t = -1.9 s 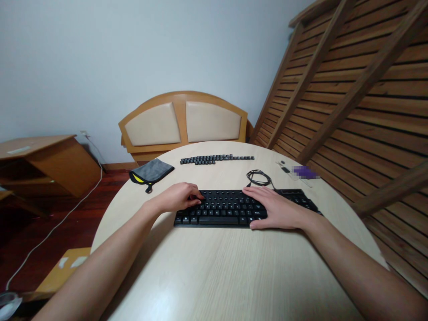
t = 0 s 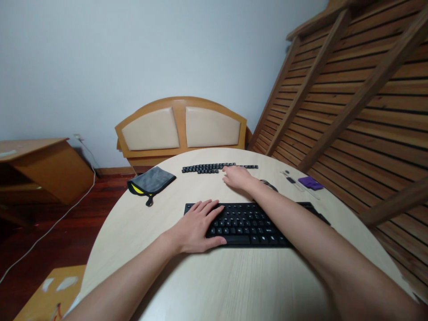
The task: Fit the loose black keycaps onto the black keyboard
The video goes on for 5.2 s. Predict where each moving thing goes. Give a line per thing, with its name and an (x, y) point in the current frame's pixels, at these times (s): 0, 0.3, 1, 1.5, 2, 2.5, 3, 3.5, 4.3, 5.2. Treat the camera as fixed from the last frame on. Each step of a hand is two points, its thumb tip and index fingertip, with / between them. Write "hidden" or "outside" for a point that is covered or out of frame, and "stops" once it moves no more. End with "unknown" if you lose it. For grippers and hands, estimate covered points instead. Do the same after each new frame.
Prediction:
black keycap: (217, 171) (216, 171) (241, 198) (245, 215) (244, 216) (244, 216) (243, 216) (243, 216) (243, 217) hidden
right hand: (224, 178)/(224, 171) (217, 173)/(217, 168) (243, 199)/(237, 197) (245, 215)/(239, 212) (245, 216)/(238, 213) (246, 218)/(238, 215) (245, 218)/(242, 217) (245, 217)/(242, 217) (244, 217)/(242, 219) (233, 196)/(232, 195)

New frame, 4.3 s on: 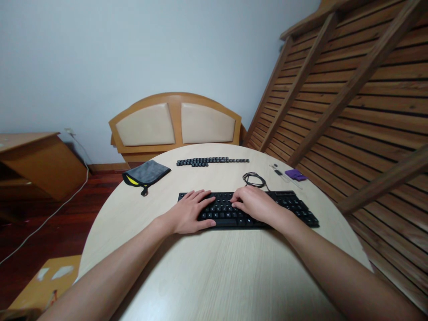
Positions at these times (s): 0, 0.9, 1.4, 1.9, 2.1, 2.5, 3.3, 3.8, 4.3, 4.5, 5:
black keycap: (207, 165) (207, 165) (206, 164) (218, 179) (227, 184) (229, 201) stops
left hand: (216, 225)/(216, 199) (216, 225)/(216, 199) (216, 226)/(216, 198) (216, 226)/(216, 198) (216, 225)/(216, 199) (216, 225)/(216, 199) (216, 225)/(216, 199) (219, 230)/(224, 200) (227, 234)/(231, 204) stops
right hand: (234, 204)/(231, 205) (224, 186)/(224, 185) (207, 169)/(207, 164) (219, 180)/(218, 179) (229, 185)/(225, 182) (230, 202)/(225, 200) (229, 203)/(224, 202) (230, 200)/(225, 199) (231, 201)/(228, 203) stops

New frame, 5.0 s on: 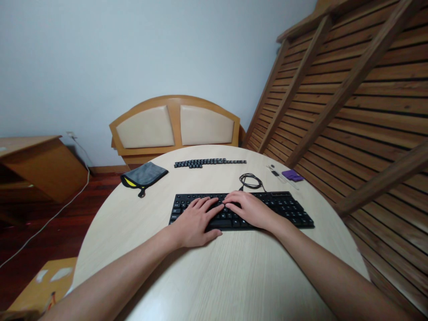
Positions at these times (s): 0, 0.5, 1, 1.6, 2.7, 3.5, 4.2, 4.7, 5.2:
black keycap: (191, 167) (191, 167) (190, 167) (192, 182) (202, 202) stops
left hand: (222, 235)/(225, 206) (192, 175)/(192, 169) (189, 169)/(190, 166) (193, 182)/(192, 181) (200, 204)/(203, 203) (200, 204)/(202, 204) stops
right hand: (226, 204)/(221, 205) (231, 236)/(223, 197) unknown

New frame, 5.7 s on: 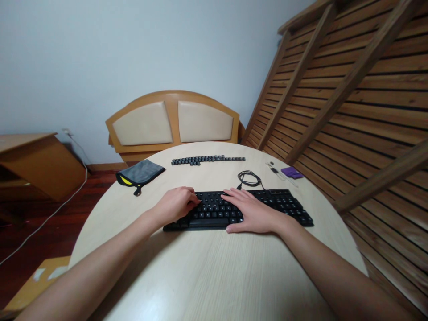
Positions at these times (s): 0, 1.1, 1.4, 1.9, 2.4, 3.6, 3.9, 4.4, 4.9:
black keycap: (191, 164) (191, 164) (191, 164) (188, 164) (195, 185) (203, 202) stops
left hand: (195, 203)/(199, 207) (192, 178)/(193, 175) (189, 170)/(191, 161) (186, 168)/(186, 167) (195, 185)/(196, 183) (201, 202)/(206, 200) (201, 202)/(206, 202) (204, 201)/(207, 204) (202, 201)/(206, 206)

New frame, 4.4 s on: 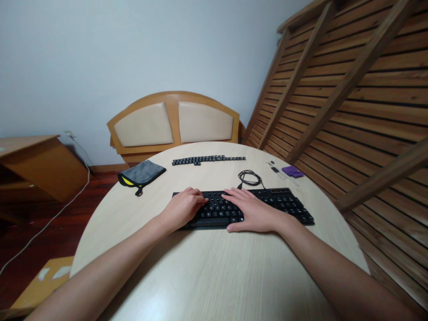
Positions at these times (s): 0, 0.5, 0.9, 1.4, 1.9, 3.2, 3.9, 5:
black keycap: (195, 164) (195, 164) (195, 164) (195, 164) (196, 164) (207, 201) (209, 200) (210, 207)
left hand: (205, 200)/(208, 204) (203, 201)/(207, 205) (203, 202)/(207, 207) (196, 176)/(197, 172) (193, 167)/(195, 162) (207, 203)/(209, 202) (207, 201)/(209, 201) (205, 209)/(207, 210)

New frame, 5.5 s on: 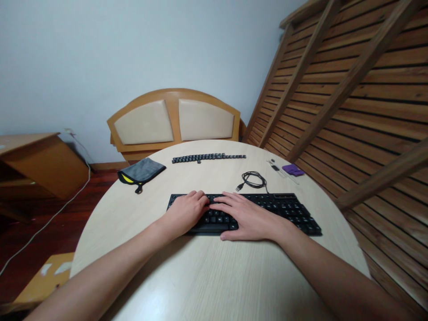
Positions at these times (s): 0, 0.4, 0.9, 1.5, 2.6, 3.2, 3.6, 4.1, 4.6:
black keycap: (199, 161) (199, 161) (199, 161) (199, 161) (198, 163) (211, 194) (213, 202) (214, 205) (215, 206)
left hand: (207, 207)/(206, 206) (207, 205)/(208, 208) (206, 207)/(206, 211) (206, 211)/(208, 213) (195, 167)/(198, 165) (208, 197)/(212, 193) (210, 205)/(214, 200) (211, 207)/(217, 204) (210, 207)/(215, 206)
right hand: (221, 240)/(210, 208) (221, 240)/(210, 208) (220, 240)/(210, 208) (220, 239)/(210, 209) (222, 240)/(211, 205) (226, 237)/(216, 199) stops

